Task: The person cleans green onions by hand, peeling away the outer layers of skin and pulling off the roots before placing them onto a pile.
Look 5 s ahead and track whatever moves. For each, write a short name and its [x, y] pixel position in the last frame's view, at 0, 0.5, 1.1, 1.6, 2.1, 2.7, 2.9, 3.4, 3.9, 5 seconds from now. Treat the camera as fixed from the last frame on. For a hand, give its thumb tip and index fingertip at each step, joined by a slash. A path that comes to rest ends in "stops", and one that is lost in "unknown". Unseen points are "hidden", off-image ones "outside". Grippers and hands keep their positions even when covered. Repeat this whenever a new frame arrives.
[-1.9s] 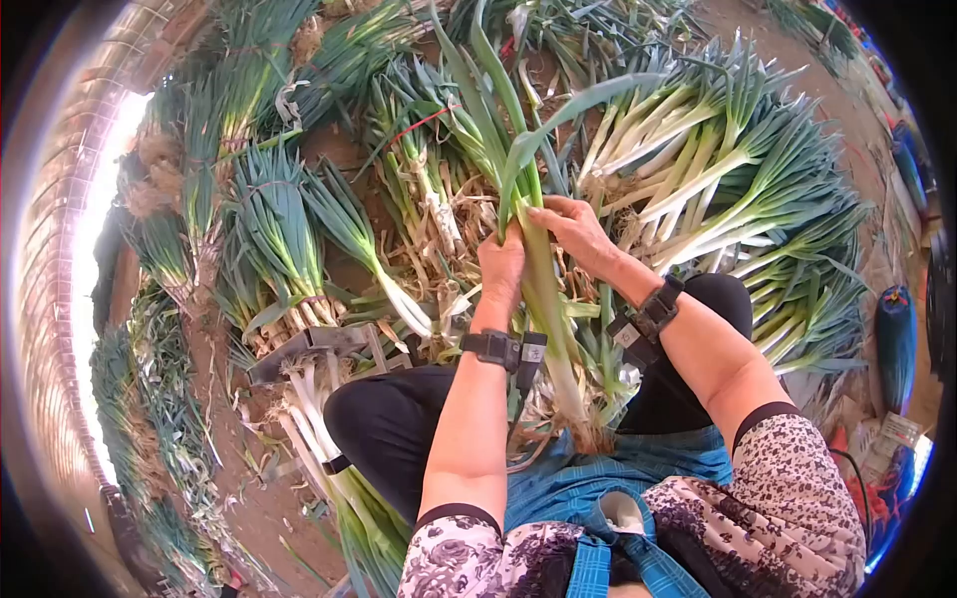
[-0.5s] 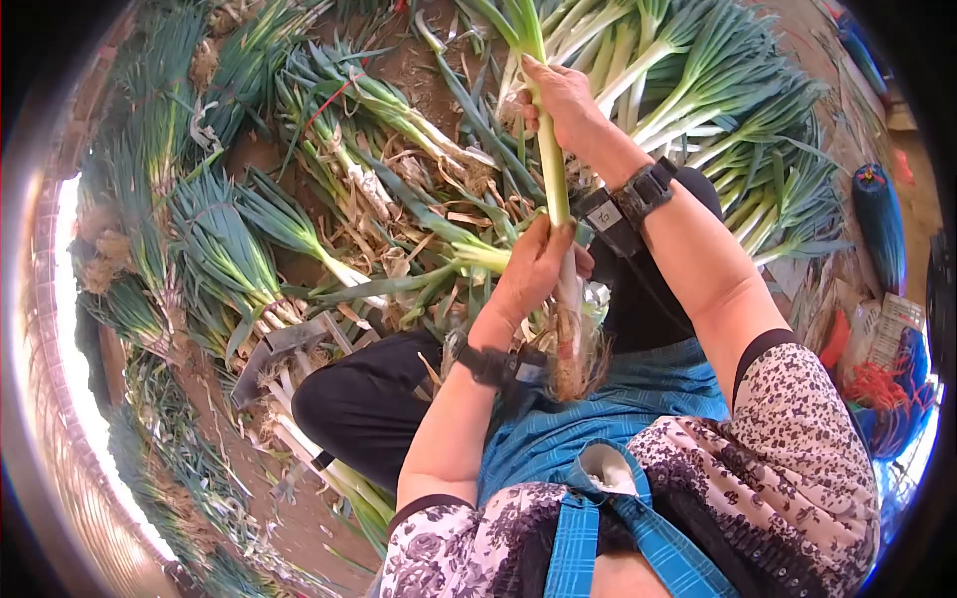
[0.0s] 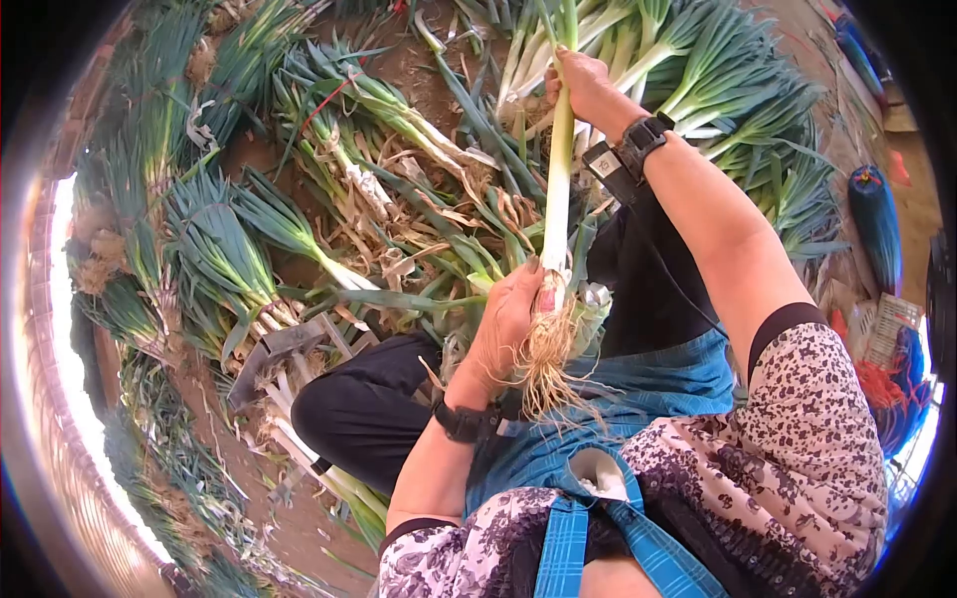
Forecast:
green onion with long white stalk and bushy roots: [561, 147] [561, 142] [666, 51] [644, 68] stops
green onion with slender pale stalk: [411, 121] [411, 121] [411, 121] [390, 109] [376, 109] [380, 142] [395, 164] [475, 210] [441, 219] [508, 118]
thick green onion with broad leaves: [402, 129] [402, 129] [402, 129] [385, 118] [370, 115] [372, 146] [385, 165] [434, 214] hidden [453, 187]
left hand: [538, 261]/[565, 281] [498, 345]/[517, 342] [503, 253]/[450, 236] [553, 297]/[533, 281] [449, 217]/[447, 220] [436, 170]/[446, 183] [443, 185]/[446, 194] [498, 245]/[508, 254] [428, 208]/[447, 203] [517, 228]/[487, 200]
right hand: [556, 47]/[554, 62] [569, 50]/[565, 62] outside [457, 166]/[461, 158] [439, 168]/[451, 177] [468, 229]/[484, 221] [483, 260]/[494, 249] [480, 196]/[494, 209] [557, 327]/[555, 313] [481, 64]/[479, 74]

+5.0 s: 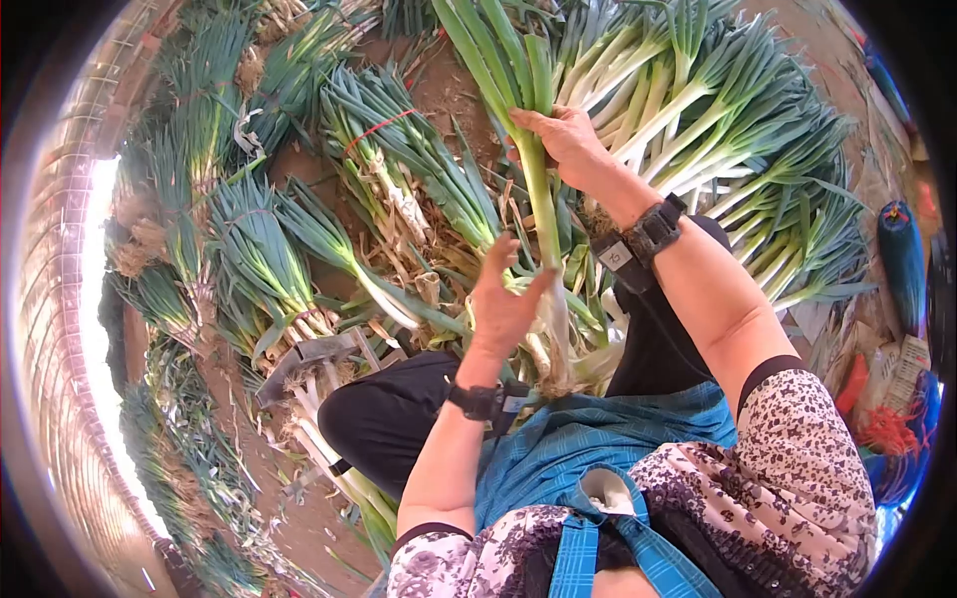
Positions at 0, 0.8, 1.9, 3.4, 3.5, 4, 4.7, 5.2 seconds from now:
green onion with slender pale stalk: [534, 167] [494, 201] [592, 192] [773, 183] [779, 200] hidden hidden hidden
thick green onion with broad leaves: [483, 239] [483, 239] [483, 239] [483, 239] [487, 278] [485, 260] [455, 272] [432, 278]
left hand: [539, 271]/[512, 242] [492, 258]/[492, 261] [550, 295]/[576, 295] [491, 294]/[465, 291] [504, 299]/[487, 303] [529, 285]/[522, 286] [468, 228]/[484, 228] [454, 223]/[475, 218]
right hand: [511, 113]/[510, 121] [482, 176]/[480, 169] [577, 64]/[566, 87] [791, 136]/[797, 139] [798, 160]/[802, 176] [498, 235]/[523, 245] [490, 247]/[504, 259] [531, 281]/[559, 295]

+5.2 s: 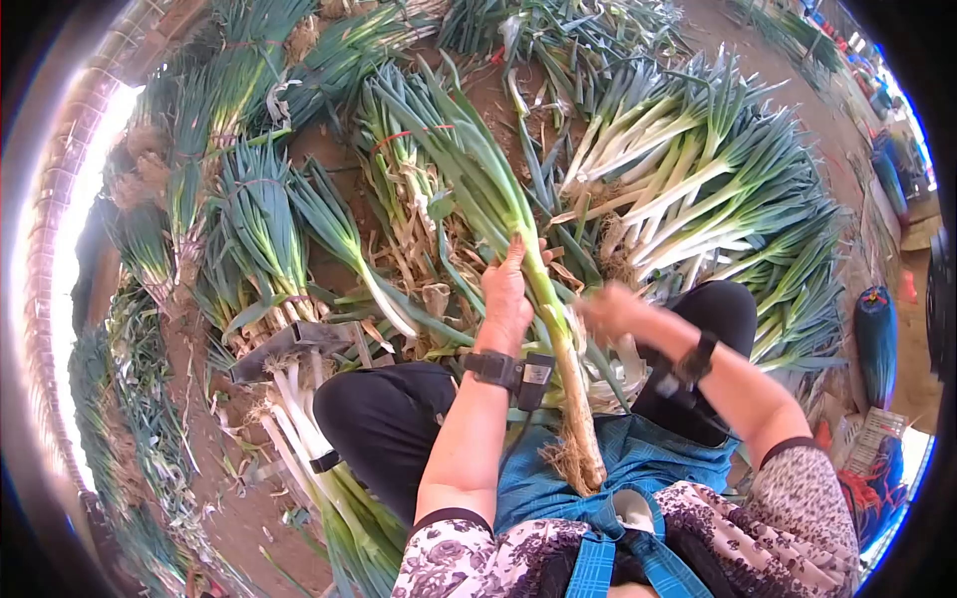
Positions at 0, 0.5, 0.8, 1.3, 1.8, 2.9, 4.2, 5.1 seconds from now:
thick green onion with broad leaves: [532, 269] [596, 199] [593, 202] [590, 221] [606, 226] [602, 209] [610, 208] [668, 211]
left hand: [515, 233]/[530, 235] [564, 327]/[560, 335] [548, 252]/[540, 256] [578, 249]/[569, 244] [555, 262]/[566, 250] [576, 269]/[573, 265] [578, 304]/[573, 299] [559, 375]/[560, 389]
right hand: [572, 303]/[589, 322] [580, 159]/[577, 165] [574, 168]/[568, 155] [563, 187]/[560, 173] [597, 164]/[572, 154] [567, 172]/[569, 148] [580, 153]/[636, 129] [674, 119]/[660, 128]

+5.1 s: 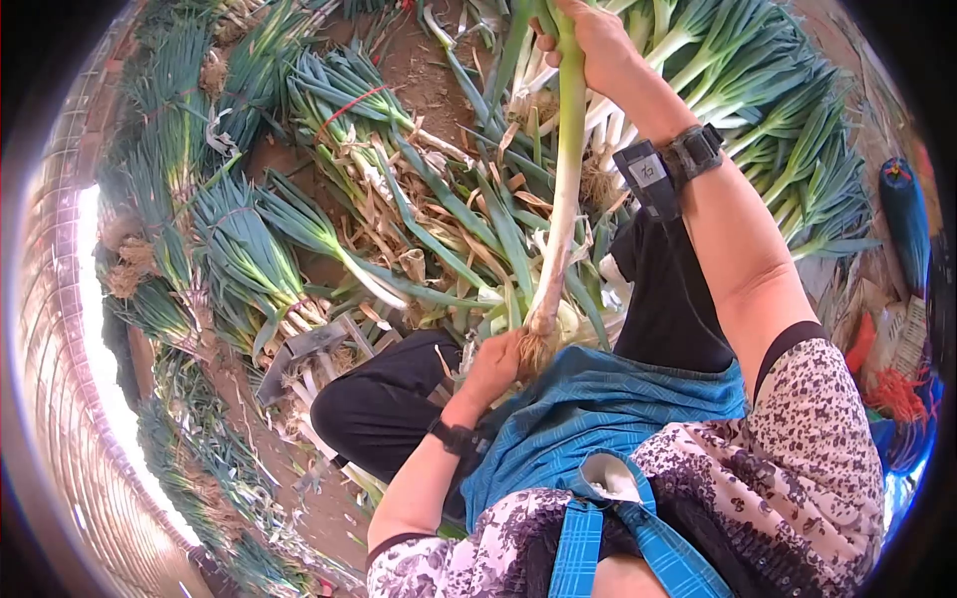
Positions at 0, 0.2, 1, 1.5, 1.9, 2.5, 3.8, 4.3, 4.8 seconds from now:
thick green onion with broad leaves: [571, 120] [573, 118] [560, 131] [551, 135] [545, 130] [544, 139] [549, 145] [537, 149] [566, 171]
left hand: [521, 332]/[532, 343] [523, 365]/[515, 370] [524, 233]/[527, 236] [537, 261]/[520, 249] [543, 243]/[537, 240] [503, 305]/[492, 311] [534, 268]/[524, 268] [517, 294]/[520, 284] [510, 380]/[504, 374]
right hand: outside/[548, 15] outside/[550, 10] [542, 9]/[539, 14] [528, 13]/[537, 13] [525, 19]/[535, 16] [537, 20]/[551, 19] [538, 25]/[541, 39] [542, 25]/[552, 33] [574, 38]/[582, 56]

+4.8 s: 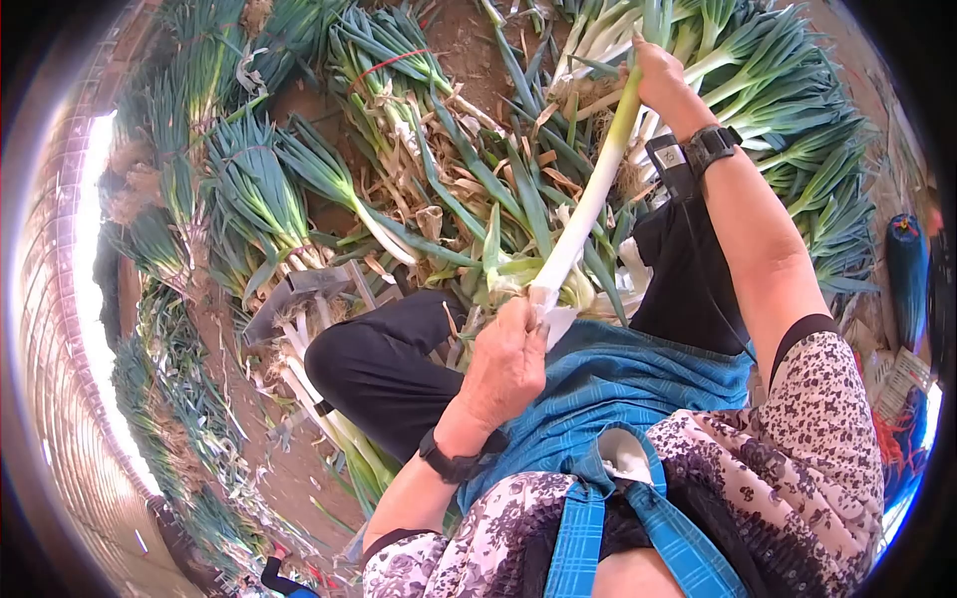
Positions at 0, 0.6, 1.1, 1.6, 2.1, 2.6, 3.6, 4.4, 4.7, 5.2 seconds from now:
thick green onion with broad leaves: [618, 138] [651, 101] [697, 98] [817, 168] hidden hidden hidden hidden hidden hidden
green onion with fanned leaves and brown skin: [449, 94] [449, 94] [449, 94] [449, 94] [449, 94] [441, 128] [474, 186] [551, 123] [531, 128] [532, 142]
left hand: [538, 326]/[533, 317] [496, 290]/[462, 259] [571, 289]/[583, 315] [522, 289]/[514, 286] [507, 270]/[494, 235] [447, 173]/[444, 175] [458, 175]/[470, 186] [542, 211]/[550, 221] [494, 186]/[497, 190] [549, 161]/[558, 157]
right hand: [635, 31]/[638, 48] [677, 13]/[662, 23] [729, 28]/[705, 30] [844, 127]/[848, 127] [486, 129]/[496, 117] [495, 220]/[514, 215] [521, 304]/[523, 301] [542, 75]/[546, 85] [522, 74]/[519, 89] [517, 96]/[518, 104]

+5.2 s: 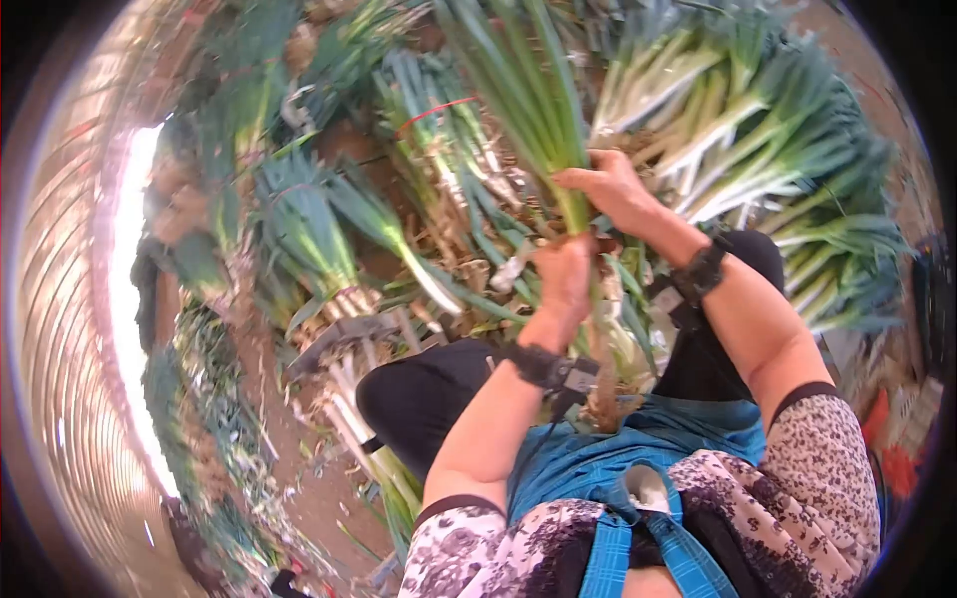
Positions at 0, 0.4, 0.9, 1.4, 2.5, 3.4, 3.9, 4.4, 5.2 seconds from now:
green onion with fanned leaves and brown skin: [574, 209] [560, 219] [567, 216] [593, 188] [559, 212] [565, 214] [586, 211] [617, 192] [639, 210]
left hand: [590, 238]/[598, 232] [564, 259]/[556, 253] [572, 245]/[571, 252] [583, 302]/[586, 315] [568, 266]/[562, 261] [572, 258]/[563, 256] [591, 275]/[578, 274] [568, 317]/[555, 295] [620, 371]/[617, 356]
right hand: [561, 175]/[562, 180] [550, 204]/[537, 184] [543, 183]/[548, 178] [572, 139]/[583, 136] [547, 192]/[559, 142] [548, 185]/[581, 155] [572, 151]/[599, 135] [616, 114]/[623, 115] [640, 120]/[643, 124]

